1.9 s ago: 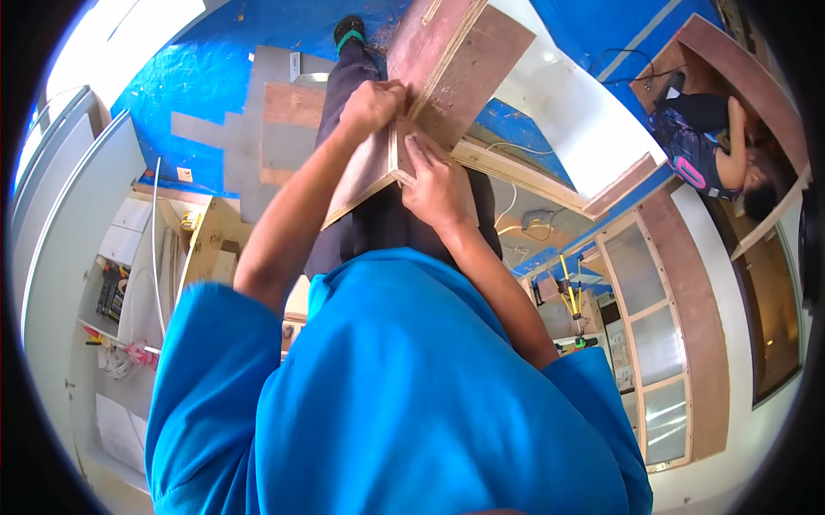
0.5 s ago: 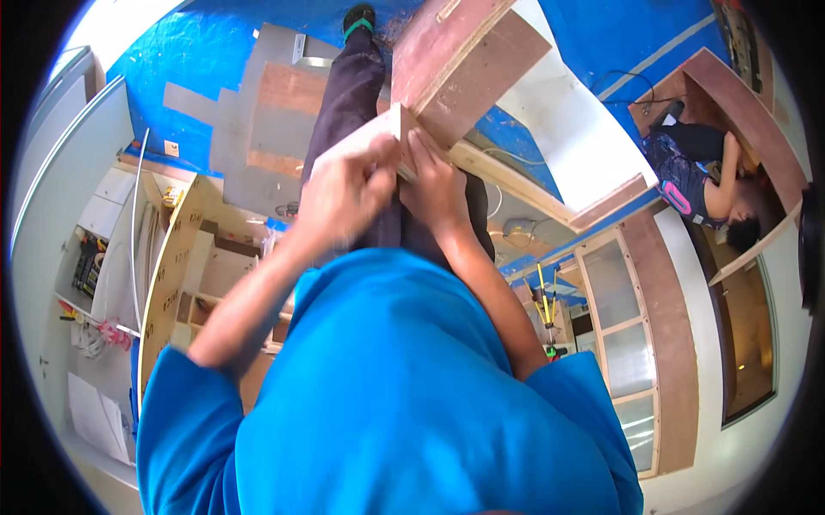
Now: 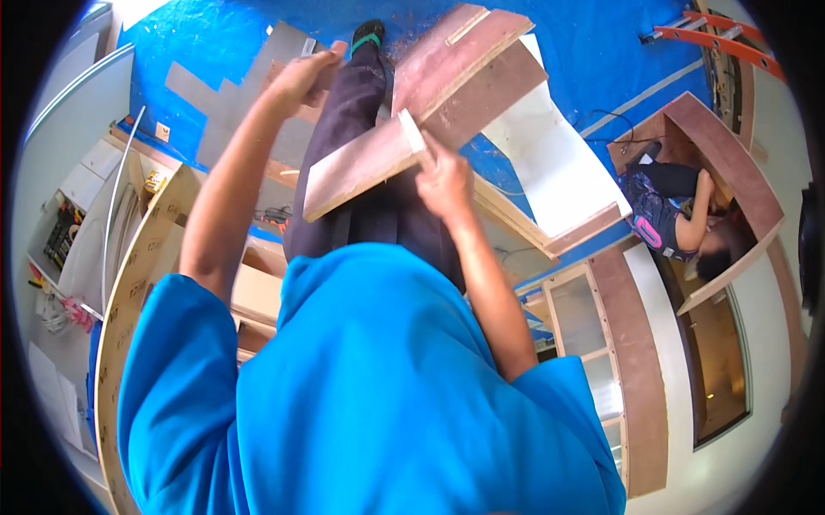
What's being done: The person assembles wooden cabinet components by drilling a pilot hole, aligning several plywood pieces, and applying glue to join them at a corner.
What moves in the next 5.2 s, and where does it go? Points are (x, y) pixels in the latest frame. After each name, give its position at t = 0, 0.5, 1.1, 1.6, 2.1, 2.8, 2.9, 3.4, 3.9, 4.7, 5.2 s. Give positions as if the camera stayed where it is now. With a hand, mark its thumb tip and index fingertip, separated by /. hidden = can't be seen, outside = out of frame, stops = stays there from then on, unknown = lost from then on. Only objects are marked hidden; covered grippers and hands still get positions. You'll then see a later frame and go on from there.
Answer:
L-shaped plywood corner piece: (384, 157) (433, 148) (453, 132) (459, 132) (453, 133) (438, 144) (443, 142) (425, 133) (421, 135) (418, 138) (429, 133)
small wooden hand plane: (326, 72) (366, 118) (381, 117) (379, 116) (388, 95) (365, 151) (369, 154) (352, 165) (378, 125) (376, 120) (355, 108)
left hand: (338, 52)/(333, 71) (362, 101)/(376, 108) (373, 104)/(387, 106) (376, 102)/(387, 103) (376, 85)/(391, 84) (358, 144)/(374, 131) (360, 148)/(373, 136) (355, 157)/(355, 144) (384, 127)/(383, 126) (374, 121)/(380, 118) (333, 110)/(351, 91)
right hand: (427, 162)/(426, 127) (466, 135)/(457, 125) (473, 101)/(459, 101) (474, 105)/(464, 102) (444, 126)/(464, 100) (410, 206)/(414, 150) (410, 208)/(410, 154) (405, 194)/(409, 187) (395, 192)/(399, 184) (397, 206)/(401, 202) (406, 200)/(408, 195)

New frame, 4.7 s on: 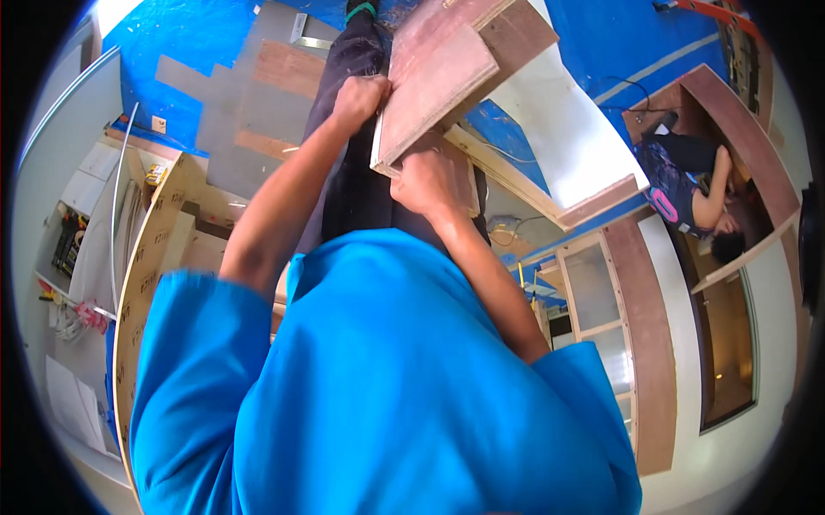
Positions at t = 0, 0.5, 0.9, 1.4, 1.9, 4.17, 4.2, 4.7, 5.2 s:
L-shaped plywood corner piece: (427, 109) (438, 105) (469, 103) (455, 103) (451, 99) (453, 103) (453, 104) (443, 111) (447, 104)
small wooden hand plane: (382, 90) (358, 77) (394, 119) (390, 110) (392, 112) (388, 138) (388, 131) (397, 83) (391, 91)
left hand: (380, 91)/(387, 88) (334, 79)/(354, 59) (370, 120)/(395, 101) (400, 108)/(390, 86) (400, 112)/(396, 111) (390, 127)/(393, 106) (388, 140)/(392, 116) (403, 90)/(402, 87) (394, 94)/(397, 94)
right hand: (401, 181)/(407, 177) (412, 175)/(414, 171) (422, 146)/(422, 132) (411, 156)/(406, 135) (404, 149)/(405, 133) (404, 168)/(401, 149) (403, 166)/(401, 147) (403, 181)/(400, 168) (401, 160)/(394, 146)

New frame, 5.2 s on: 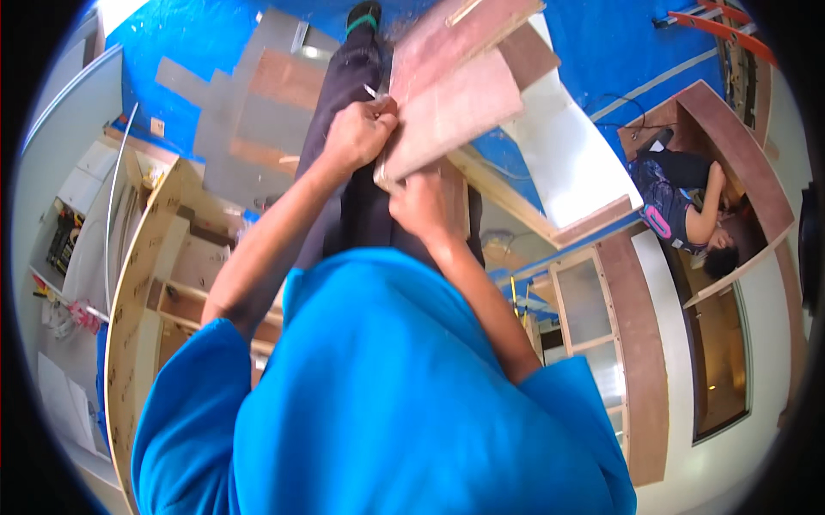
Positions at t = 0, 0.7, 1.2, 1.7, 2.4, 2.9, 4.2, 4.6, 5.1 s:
L-shaped plywood corner piece: (441, 124) (460, 121) (533, 141) (442, 143) (413, 139) (413, 133) (399, 137) (409, 138) (392, 158)
small wooden hand plane: (384, 111) (326, 72) (426, 59) (353, 73) (329, 106) (329, 110) (316, 102) (391, 137) (404, 101)
left hand: (388, 115)/(391, 113) (324, 69)/(333, 71) (408, 87)/(434, 55) (338, 78)/(382, 81) (326, 98)/(335, 105) (329, 100)/(334, 109) (320, 114)/(311, 117) (394, 151)/(392, 117) (413, 104)/(411, 95)
right hand: (396, 182)/(388, 168) (436, 195)/(441, 192) (593, 171)/(563, 113) (521, 141)/(470, 104) (460, 109)/(433, 115) (453, 100)/(434, 114) (432, 157)/(437, 110) (415, 171)/(422, 119) (416, 159)/(419, 117)

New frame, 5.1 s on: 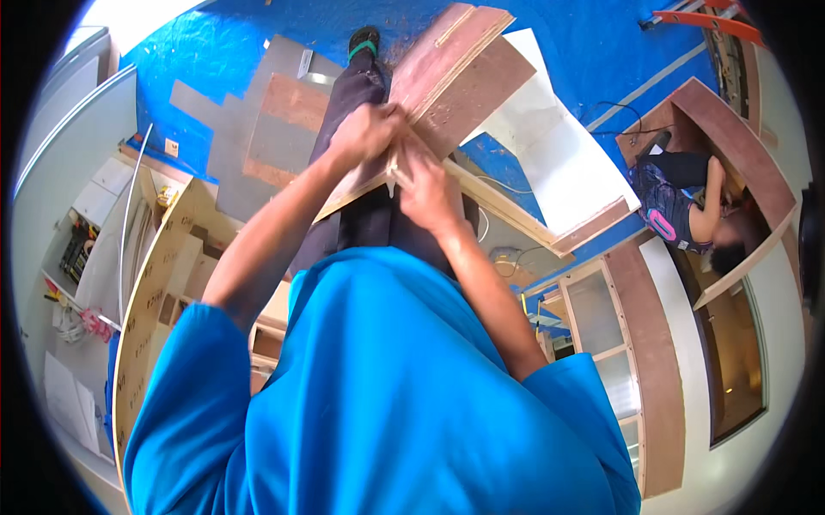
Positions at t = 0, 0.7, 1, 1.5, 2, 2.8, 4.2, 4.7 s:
L-shaped plywood corner piece: (384, 170) (377, 171) (390, 171) (379, 169) (377, 168) (372, 176) (383, 174) (397, 150)
small wooden hand plane: (393, 118) (388, 107) (393, 129) (386, 110) (388, 109) (377, 124) (389, 123) (379, 152)
left hand: (401, 120)/(400, 113) (387, 110)/(384, 116) (391, 134)/(390, 127) (391, 119)/(390, 118) (388, 100)/(392, 102) (379, 124)/(378, 118) (394, 124)/(387, 113) (386, 153)/(386, 152)
right hand: (407, 170)/(406, 131) (405, 182)/(401, 145) (406, 175)/(408, 134) (408, 183)/(404, 144) (417, 177)/(411, 135) (394, 182)/(397, 139) (406, 185)/(409, 145) (406, 181)/(411, 140)

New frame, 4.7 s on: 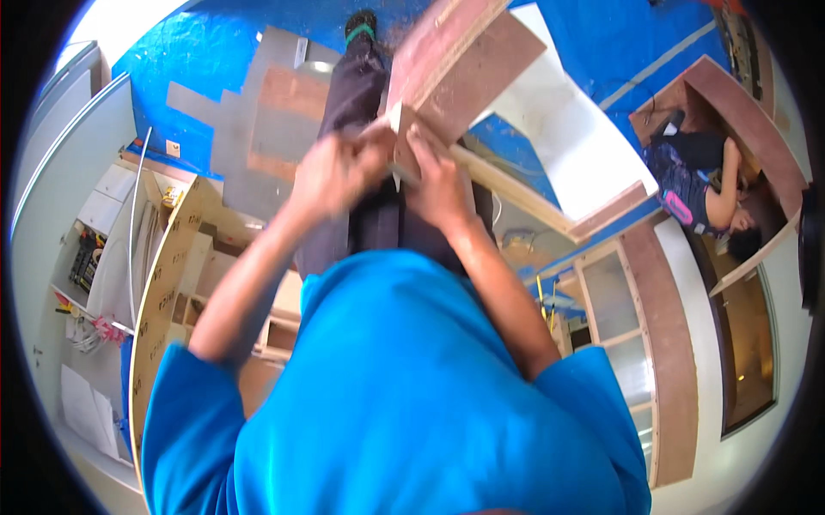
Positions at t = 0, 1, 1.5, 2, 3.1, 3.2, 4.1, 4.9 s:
L-shaped plywood corner piece: (397, 139) (420, 166) (599, 182) (612, 202) (514, 136) (506, 134) (487, 131) (435, 118)
small wooden hand plane: (376, 144) (292, 46) (452, 91) (459, 91) (366, 117) (365, 120) (360, 136) (365, 117)
left hand: (383, 145)/(384, 142) (294, 37)/(277, 24) (445, 109)/(449, 69) (445, 112)/(448, 69) (357, 126)/(375, 96) (355, 128)/(372, 100) (353, 142)/(369, 114) (353, 125)/(374, 102)
right hand: (410, 172)/(412, 128) (484, 172)/(474, 134) (635, 199)/(644, 174) (638, 201)/(642, 173) (517, 115)/(489, 99) (495, 121)/(468, 108) (472, 146)/(445, 133) (423, 145)/(414, 126)

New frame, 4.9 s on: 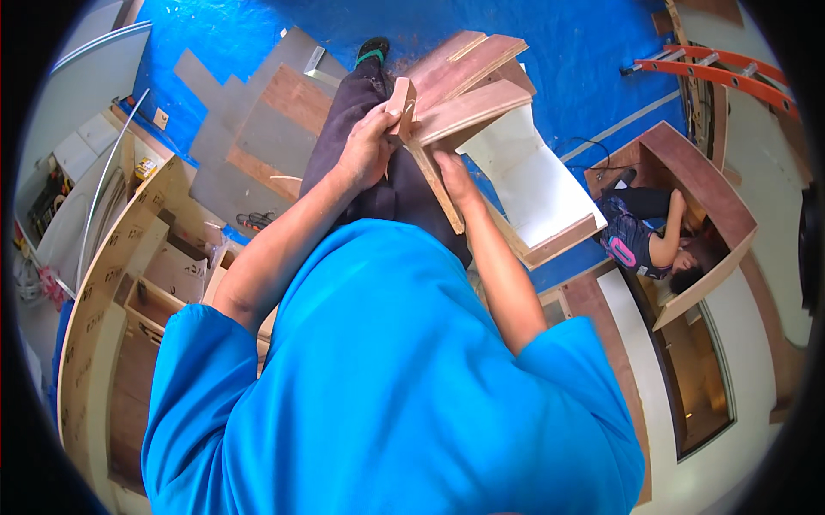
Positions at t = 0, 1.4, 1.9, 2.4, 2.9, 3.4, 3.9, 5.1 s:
small wooden hand plane: (400, 109) (407, 127) (408, 140) (409, 121) (401, 114) (410, 116) (409, 142) (400, 137)
left hand: (393, 111)/(407, 102) (412, 123)/(410, 134) (412, 136)/(407, 148) (415, 113)/(410, 119) (407, 119)/(396, 119) (417, 115)/(412, 125) (420, 145)/(415, 150) (407, 137)/(408, 133)
right hand: (433, 145)/(423, 134) (419, 177)/(421, 154) (418, 183)/(419, 162) (416, 179)/(419, 167) (417, 184)/(421, 177) (423, 175)/(424, 160) (418, 184)/(422, 161) (416, 190)/(420, 178)

